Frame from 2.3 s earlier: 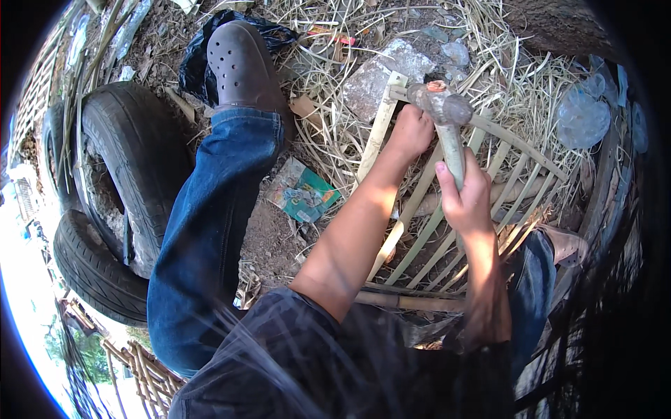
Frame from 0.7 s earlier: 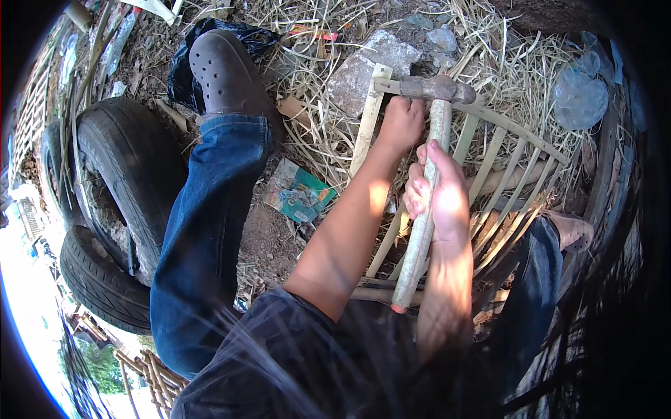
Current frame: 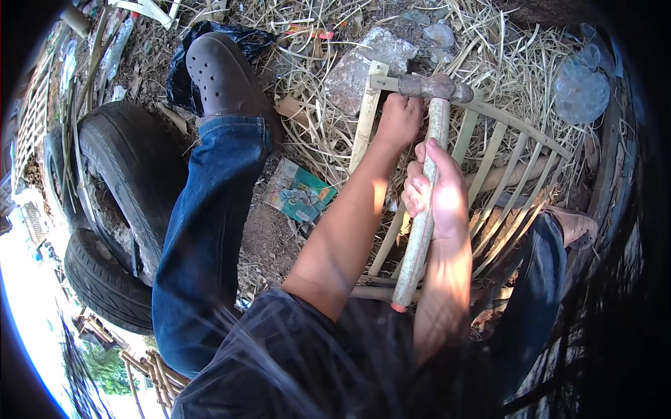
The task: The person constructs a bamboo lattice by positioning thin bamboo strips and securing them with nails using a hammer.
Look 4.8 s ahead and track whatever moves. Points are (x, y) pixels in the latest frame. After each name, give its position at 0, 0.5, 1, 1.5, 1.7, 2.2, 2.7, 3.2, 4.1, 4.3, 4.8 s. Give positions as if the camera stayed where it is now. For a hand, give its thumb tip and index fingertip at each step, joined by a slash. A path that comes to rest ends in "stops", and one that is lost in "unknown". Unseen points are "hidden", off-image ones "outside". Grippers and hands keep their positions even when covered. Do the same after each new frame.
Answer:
ball-peen hammer with pale handle: (435, 147) (416, 136) (411, 133) (425, 131) (429, 129) (431, 134) (443, 129) (443, 134) (486, 145) (479, 117) (472, 88)
left hand: (420, 93)/(417, 102) (418, 97)/(411, 109) (422, 103)/(416, 115) (420, 88)/(417, 110) (430, 83)/(428, 105) (430, 90)/(425, 100) (423, 87)/(422, 95) (425, 90)/(420, 96) (407, 119)/(387, 96) (383, 95)/(378, 75) (383, 90)/(382, 82)
right hand: (428, 134)/(417, 153) (411, 122)/(402, 143) (402, 119)/(397, 141) (409, 135)/(407, 151) (409, 151)/(419, 154) (409, 149)/(423, 142) (426, 145)/(432, 135) (424, 138)/(430, 135) (462, 160)/(467, 157) (458, 133)/(466, 133) (460, 97)/(467, 95)

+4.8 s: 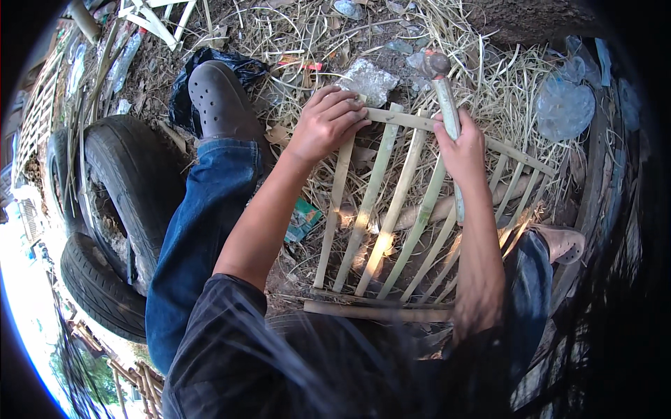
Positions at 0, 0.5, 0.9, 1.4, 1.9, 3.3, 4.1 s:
ball-peen hammer with pale handle: (449, 113) (442, 110) (443, 109) (468, 116) (521, 210) outside (355, 410)
bamboo panel of parallel slats: (421, 215) (421, 212) (419, 209) (429, 220) (419, 314) outside (389, 409)
left hand: (364, 119)/(362, 111) (365, 121)/(364, 106) (367, 119)/(365, 109) (371, 131)/(370, 114) (380, 268)/(388, 235) outside/(311, 417) (313, 385)/(313, 377)
right hand: (437, 123)/(444, 120) (433, 125)/(444, 118) (432, 126)/(443, 120) (454, 140)/(462, 132) (481, 246)/(507, 234) outside (337, 399)/(348, 405)

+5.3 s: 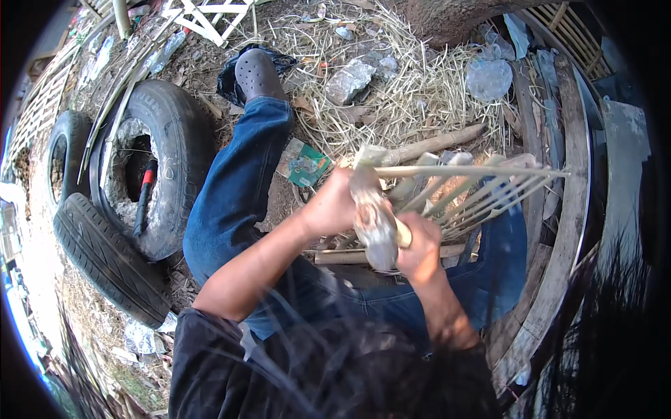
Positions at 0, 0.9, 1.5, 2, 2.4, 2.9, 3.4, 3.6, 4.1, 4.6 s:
ball-peen hammer with pale handle: (386, 226) (423, 275) (473, 362) (471, 337) (465, 269) (467, 217) (470, 226) (478, 214) (477, 207) (489, 193)
bamboo panel of parallel slats: (446, 201) (464, 199) (433, 258) (439, 248) (445, 224) (448, 188) (407, 120) (393, 123) (368, 121) (405, 175)
left hand: (386, 203)/(366, 197) (415, 216)/(394, 208) (366, 340)/(364, 293) (364, 326)/(364, 280) (358, 275)/(345, 216) (338, 171)/(329, 164) (285, 54)/(290, 75) (264, 67)/(271, 89) (201, 144)/(220, 162) (266, 234)/(270, 226)
right hand: (387, 245)/(396, 236) (413, 267)/(429, 260) (449, 313)/(469, 311) (440, 296)/(463, 286) (423, 261)/(442, 250) (438, 236)/(455, 224) (459, 237)/(469, 229) (464, 231)/(472, 225) (461, 228)/(467, 227) (462, 218)/(471, 206)

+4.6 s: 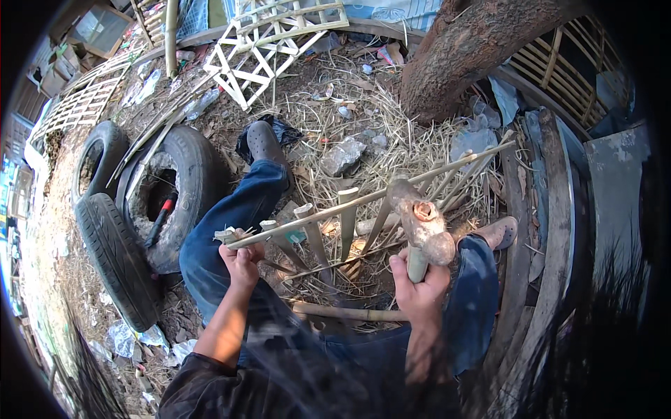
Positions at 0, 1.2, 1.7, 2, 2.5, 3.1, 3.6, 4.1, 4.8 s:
ball-peen hammer with pale handle: (419, 241) (394, 245) (425, 257) (494, 253) (504, 258) (477, 269) (459, 270) (450, 271) (437, 277)
bamboo panel of parallel slats: (354, 228) (370, 237) (375, 248) (367, 223) (354, 203) (352, 188) (343, 184) (347, 182) (340, 178)
left hand: (239, 251)/(248, 254) (335, 245)/(326, 212) (314, 243)/(300, 229) (276, 201)/(270, 184) (273, 168)/(271, 154) (290, 138)/(278, 133) (290, 133)/(279, 128) (285, 129)/(273, 126) (283, 127)/(272, 126)
right hand: (391, 261)/(402, 253) (375, 276)/(374, 266) (405, 290)/(408, 277) (470, 275)/(471, 264) (480, 277)/(482, 267) (460, 278)/(461, 274) (445, 274)/(447, 276) (438, 267)/(439, 272) (431, 264)/(432, 270)

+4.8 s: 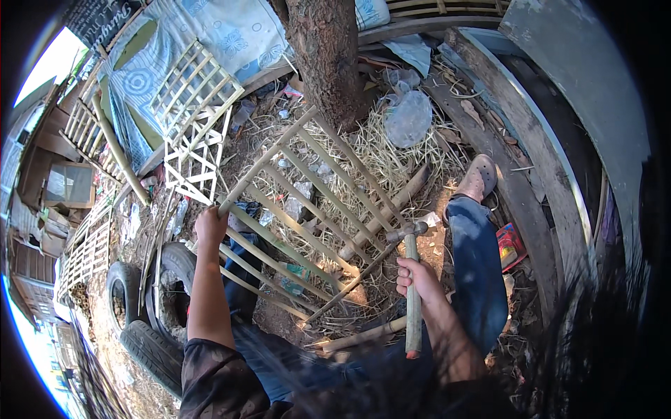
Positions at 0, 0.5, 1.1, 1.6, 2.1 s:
ball-peen hammer with pale handle: (412, 267) (409, 267) (412, 266) (416, 253) (419, 247)
bamboo panel of parallel slats: (296, 225) (283, 197) (182, 172) (146, 167) (151, 154)
left hand: (227, 213)/(219, 216) (197, 207)/(191, 209) (101, 190)/(96, 203) (101, 229)/(104, 242) (159, 246)/(168, 250)

